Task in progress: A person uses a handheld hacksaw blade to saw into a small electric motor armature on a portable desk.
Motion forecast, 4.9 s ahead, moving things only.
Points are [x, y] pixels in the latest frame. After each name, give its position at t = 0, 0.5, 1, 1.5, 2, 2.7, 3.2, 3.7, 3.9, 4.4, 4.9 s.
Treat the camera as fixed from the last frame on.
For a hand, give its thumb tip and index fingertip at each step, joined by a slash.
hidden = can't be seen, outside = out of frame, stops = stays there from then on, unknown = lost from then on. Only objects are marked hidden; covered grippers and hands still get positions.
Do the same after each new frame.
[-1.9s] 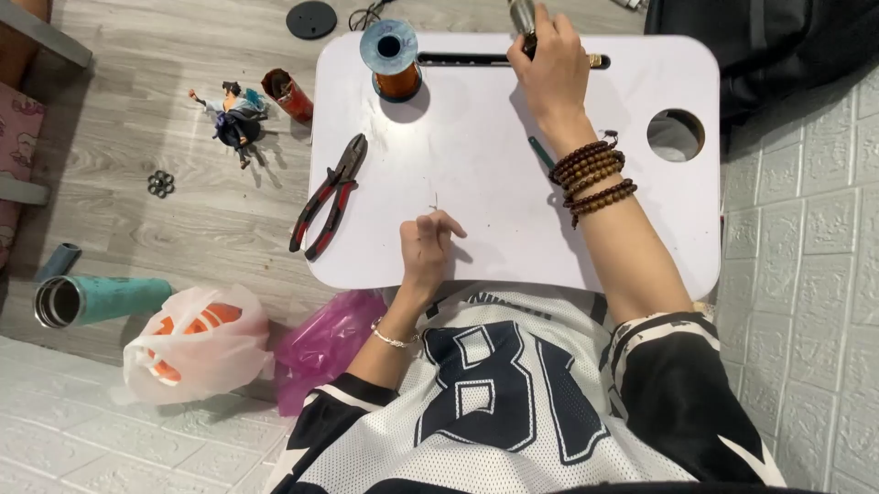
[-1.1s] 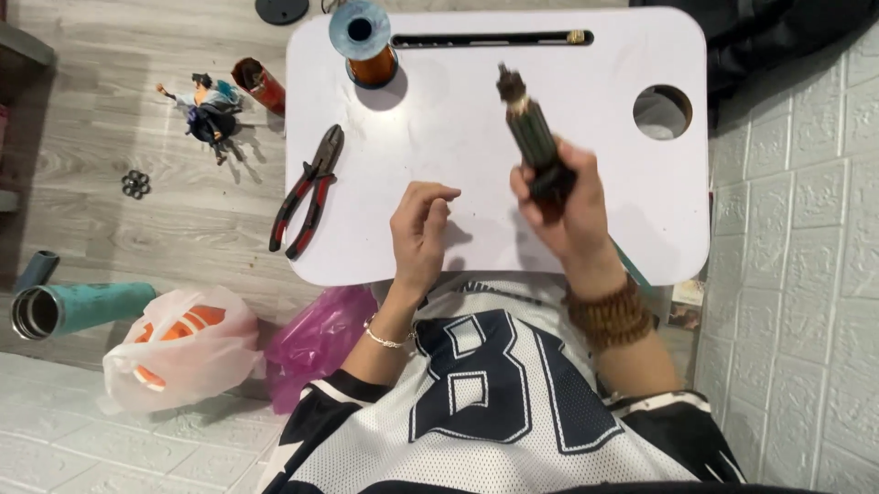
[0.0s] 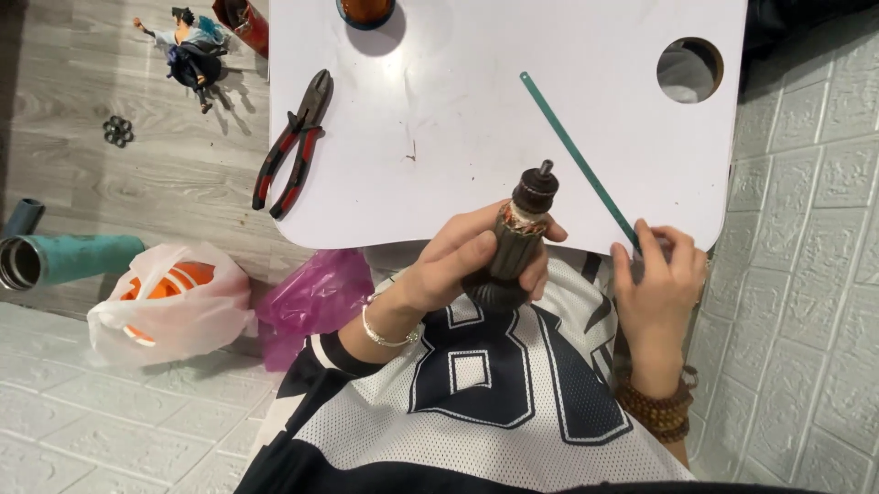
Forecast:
electric motor armature: [516, 244] [525, 249] [496, 210] [513, 234] [513, 248] [520, 255] [509, 233] stops
green hacksaw blade: [585, 167] [576, 177] [623, 159] [562, 218] [551, 245] [521, 239] [500, 208] [500, 214] [506, 223] [528, 247] [550, 237]
left hand: [490, 235]/[557, 233] [509, 251]/[562, 238] [480, 213]/[523, 200] [503, 238]/[540, 219] [507, 267]/[539, 228] [534, 277]/[554, 232] [513, 241]/[536, 227] [515, 248]/[532, 224] [522, 253]/[537, 228] [518, 250]/[535, 217] [516, 247]/[536, 223]
right hand: [615, 243]/[637, 223] [635, 260]/[632, 250] [652, 277]/[641, 260] [643, 290]/[652, 274] [695, 272]/[684, 272] [680, 258]/[657, 255] [655, 250]/[631, 239] [627, 247]/[625, 234] [632, 252]/[622, 235] [647, 270]/[618, 247] [653, 269]/[625, 241]

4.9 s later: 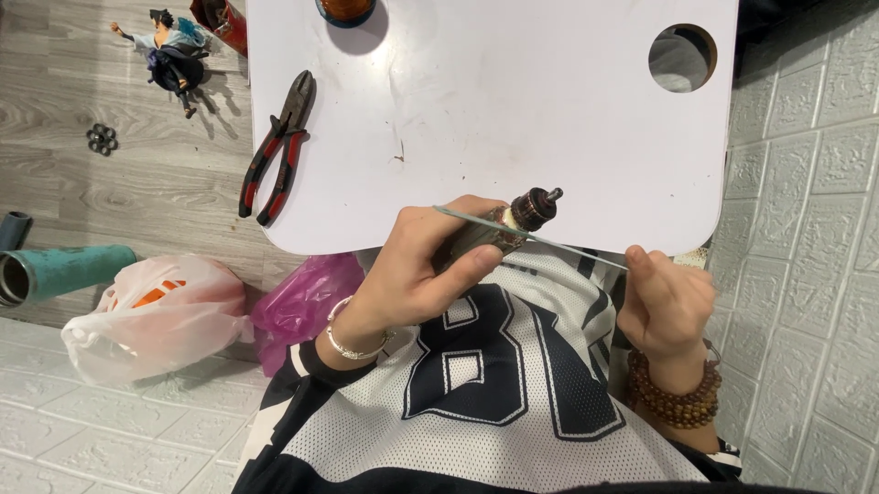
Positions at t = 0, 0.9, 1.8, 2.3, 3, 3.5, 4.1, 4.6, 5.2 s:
electric motor armature: [488, 236] [491, 237] [495, 229] [504, 231] [512, 234] [513, 232] [484, 212] [496, 227] [507, 241]
green hacksaw blade: [536, 239] [518, 233] [485, 210] [468, 200] [458, 199] [456, 190] [546, 215] [536, 212] [554, 205]
left hand: [500, 250]/[522, 224] [504, 257]/[524, 225] [503, 244]/[525, 218] [513, 243]/[524, 236] [517, 241]/[536, 233] [508, 236]/[532, 238] [461, 201]/[518, 196] [498, 265]/[536, 204] [491, 238]/[542, 223]
right hand: [647, 263]/[617, 236] [640, 259]/[606, 231] [620, 254]/[578, 225] [609, 252]/[562, 218] [595, 250]/[557, 215] [605, 246]/[561, 212] [627, 264]/[620, 223] [598, 269]/[591, 235] [606, 266]/[605, 235]

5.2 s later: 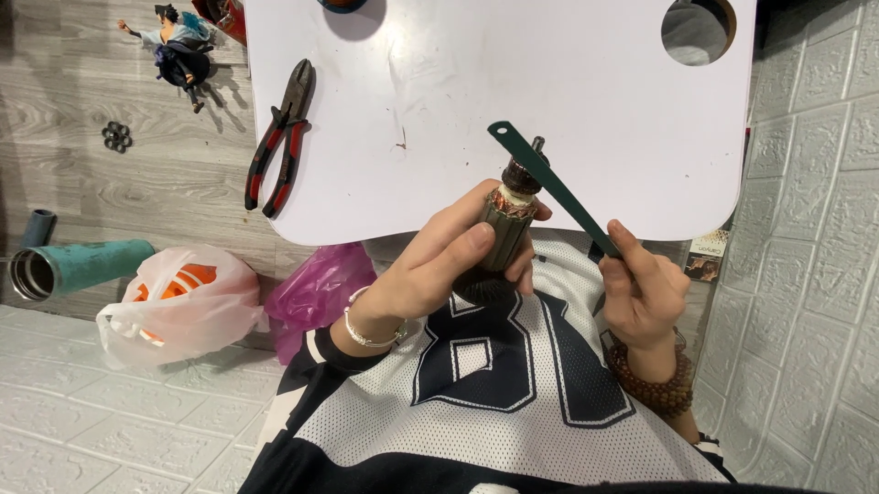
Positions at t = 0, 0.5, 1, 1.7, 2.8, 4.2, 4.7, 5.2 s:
electric motor armature: [504, 231] [465, 175] [482, 168] [464, 159] [491, 161] [552, 192] [551, 242] [536, 262]
green hacksaw blade: [559, 191] [555, 121] [564, 130] stops
red and black pliers: [283, 133] [283, 133] [283, 133] [276, 124] [446, 160] [337, 105] [340, 105] [349, 105]
left hand: [487, 228]/[541, 211] [463, 182]/[492, 151] [489, 175]/[503, 141] [306, 146]/[261, 134] [439, 194]/[412, 153] [351, 131]/[316, 112] [352, 129]/[315, 104] [355, 139]/[340, 108]
right hand: [614, 253]/[612, 221] [591, 196]/[600, 166] [487, 221]/[503, 155] [474, 179]/[461, 159] [505, 175]/[484, 158] [534, 215]/[524, 167] [515, 239]/[539, 206] [523, 258]/[538, 228]

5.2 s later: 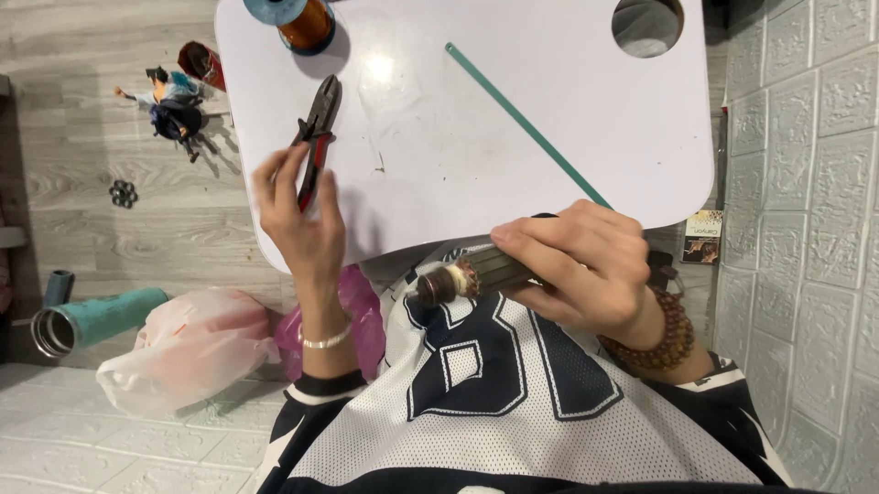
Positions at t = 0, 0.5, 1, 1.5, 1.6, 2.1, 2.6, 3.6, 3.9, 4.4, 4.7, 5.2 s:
electric motor armature: [501, 268] [486, 283] [489, 288] [497, 279] [498, 277] [497, 259] [499, 255] [505, 261] [507, 263] [506, 254] [496, 232] [459, 190]
red and black pliers: [315, 141] [285, 148] stops
left hand: [328, 171]/[308, 144] [477, 321]/[471, 253] [477, 325]/[472, 258] [497, 314]/[487, 250] [497, 309]/[484, 247] [498, 289]/[486, 225] [493, 279]/[484, 222] [498, 280]/[482, 230] [499, 283]/[482, 233] [499, 273]/[479, 225] [507, 255]/[492, 197] [451, 189]/[457, 173]
right hand: [489, 266]/[498, 236] [491, 291]/[508, 260] [493, 299]/[511, 279] [491, 296]/[519, 261] [493, 295]/[517, 259] [496, 287]/[514, 240] [514, 277]/[513, 232] [535, 261]/[511, 231] [534, 266]/[507, 236] [535, 245]/[503, 224] [524, 221]/[484, 206] [509, 245]/[454, 194]

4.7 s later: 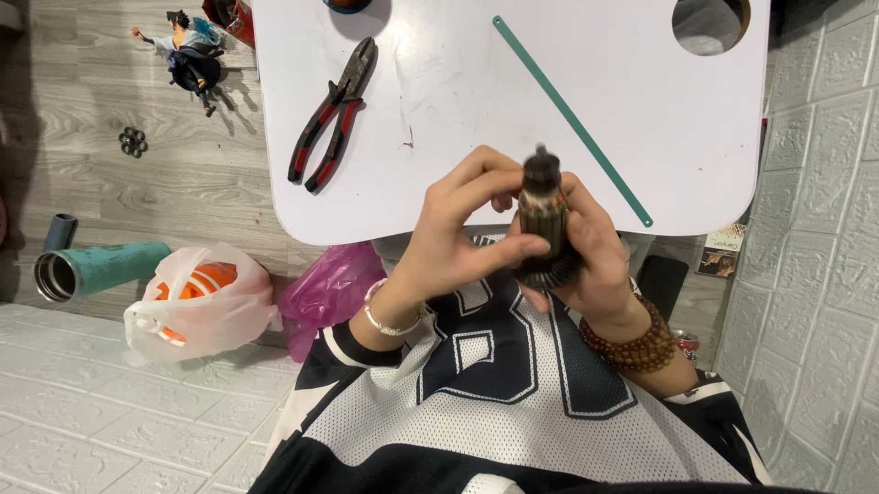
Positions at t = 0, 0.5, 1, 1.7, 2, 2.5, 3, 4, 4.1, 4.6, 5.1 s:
electric motor armature: [543, 220] [507, 171] [509, 189] [514, 206] [519, 222] [524, 227] [538, 230] [553, 249] [555, 249] [556, 248] [539, 234]
left hand: [553, 244]/[545, 182] [499, 170]/[506, 153] [508, 192]/[501, 164] [511, 210]/[501, 186] [516, 231]/[503, 200] [514, 238]/[509, 190] [524, 249]/[518, 191] [533, 273]/[532, 216] [532, 274]/[531, 215] [537, 274]/[530, 215] [520, 259]/[515, 197]
right hand: [575, 211]/[530, 191] [558, 234]/[499, 176] [598, 228]/[501, 205] [620, 208]/[510, 231] [628, 213]/[507, 237] [617, 257]/[535, 195] [608, 236]/[568, 204] [631, 246]/[590, 223] [632, 242]/[590, 222] [649, 236]/[581, 224] [637, 208]/[561, 214]

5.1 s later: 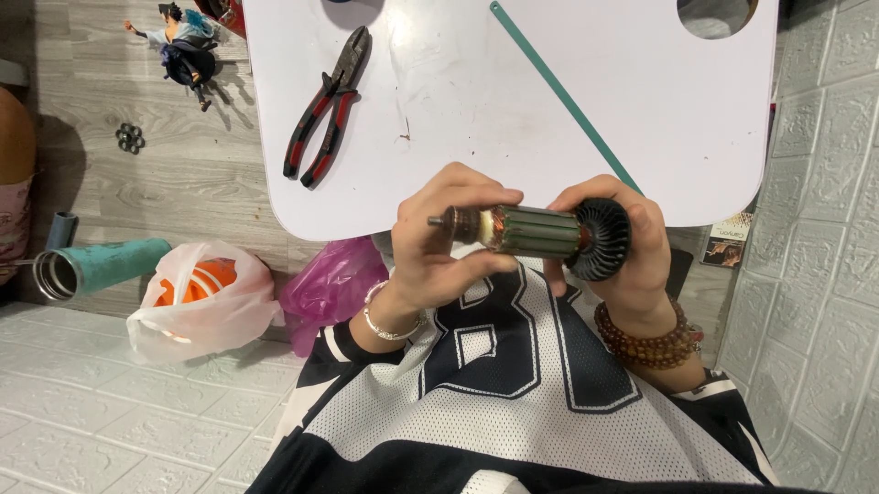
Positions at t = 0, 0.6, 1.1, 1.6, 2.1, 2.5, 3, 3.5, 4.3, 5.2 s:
electric motor armature: [537, 233] [535, 223] [522, 207] [514, 211] [477, 172] [444, 121] [448, 127] [441, 127] [446, 125] [458, 123]
green hacksaw blade: [574, 110] [574, 110] [574, 110] [574, 110] [574, 110] [570, 110] [549, 135] [554, 142] [560, 155] [497, 110]
left hand: [518, 259]/[511, 196] [515, 243]/[512, 163] [499, 220]/[489, 132] [497, 225]/[478, 133] [485, 185]/[484, 127] [465, 129]/[452, 83] [460, 145]/[432, 95] [441, 149]/[415, 104] [447, 144]/[418, 103] [453, 147]/[433, 101]
right hand: [636, 206]/[559, 212] [602, 268]/[568, 190] [546, 254]/[568, 187] [522, 252]/[558, 199] [492, 227]/[525, 171] [616, 182]/[631, 162] [621, 189]/[625, 182] [616, 198]/[622, 192] [626, 236]/[624, 206] [552, 196]/[542, 158]

